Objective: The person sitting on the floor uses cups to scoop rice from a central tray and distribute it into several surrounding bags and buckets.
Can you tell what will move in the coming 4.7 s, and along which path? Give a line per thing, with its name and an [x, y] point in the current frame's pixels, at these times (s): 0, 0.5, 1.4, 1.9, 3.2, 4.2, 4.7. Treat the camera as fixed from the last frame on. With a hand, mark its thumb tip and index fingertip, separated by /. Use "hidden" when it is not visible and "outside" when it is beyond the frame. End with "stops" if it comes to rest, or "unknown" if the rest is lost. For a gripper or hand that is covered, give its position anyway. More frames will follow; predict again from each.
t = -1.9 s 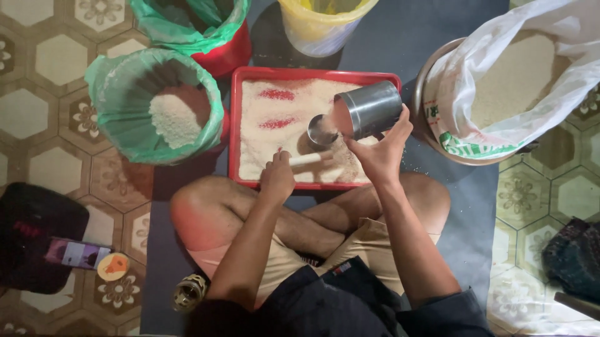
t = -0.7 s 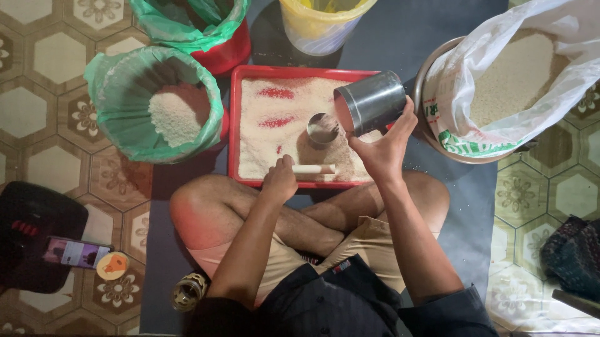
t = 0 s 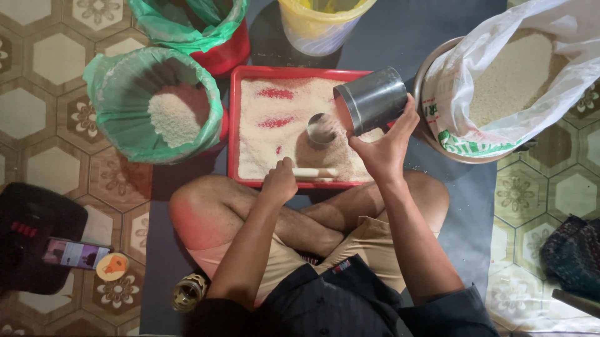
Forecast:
large metal scoop cup: [372, 100] [373, 98] [376, 94] [378, 93] [377, 90] stops
right hand: [350, 134]/[410, 92] [349, 132]/[411, 90] [349, 130]/[417, 88] [352, 129]/[420, 87] [350, 129]/[421, 83] stops

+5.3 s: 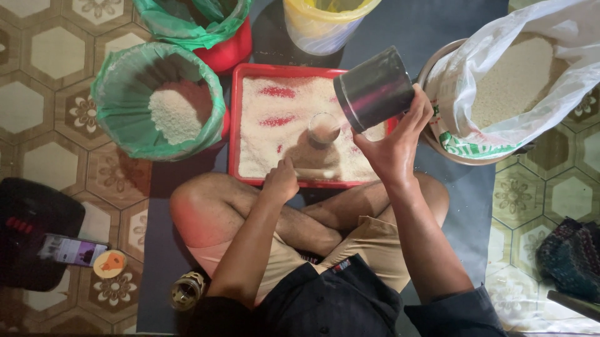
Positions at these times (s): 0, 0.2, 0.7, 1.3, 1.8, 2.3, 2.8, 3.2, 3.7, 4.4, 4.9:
large metal scoop cup: [375, 89] [369, 93] [374, 129] [358, 146] [360, 145] [376, 125] [351, 102] [385, 104] [395, 122] stops
white leveling stick: [308, 174] [308, 173] [304, 170] [325, 171] [325, 151] [315, 146] [288, 135] [299, 123] [322, 121] [308, 123] [328, 138]
left hand: [293, 183]/[287, 163] [291, 181]/[288, 166] [288, 176]/[283, 161] [316, 177]/[316, 162] [326, 162]/[325, 158] [320, 160]/[314, 142] [296, 152]/[285, 142] [300, 144]/[290, 128] [310, 139]/[309, 122] [300, 147]/[294, 127] [307, 157]/[309, 135]
right hand: [355, 128]/[420, 83] [358, 133]/[410, 91] [353, 152]/[403, 115] [338, 161]/[379, 141] [343, 164]/[383, 139] [355, 149]/[403, 114] [340, 136]/[383, 86] [358, 133]/[422, 101] [373, 142]/[428, 128] [372, 139]/[425, 129] [371, 139]/[423, 128]

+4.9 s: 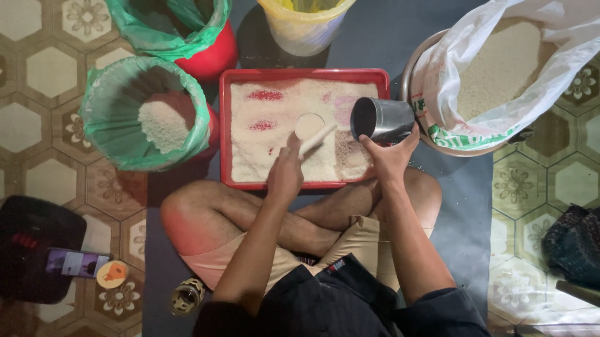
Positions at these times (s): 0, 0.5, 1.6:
small metal measuring cup: [309, 130] [308, 129] [146, 110]
white leveling stick: [315, 140] [320, 163] [320, 163]
left hand: [298, 160]/[299, 138] [322, 151]/[286, 118] [150, 104]/[112, 101]

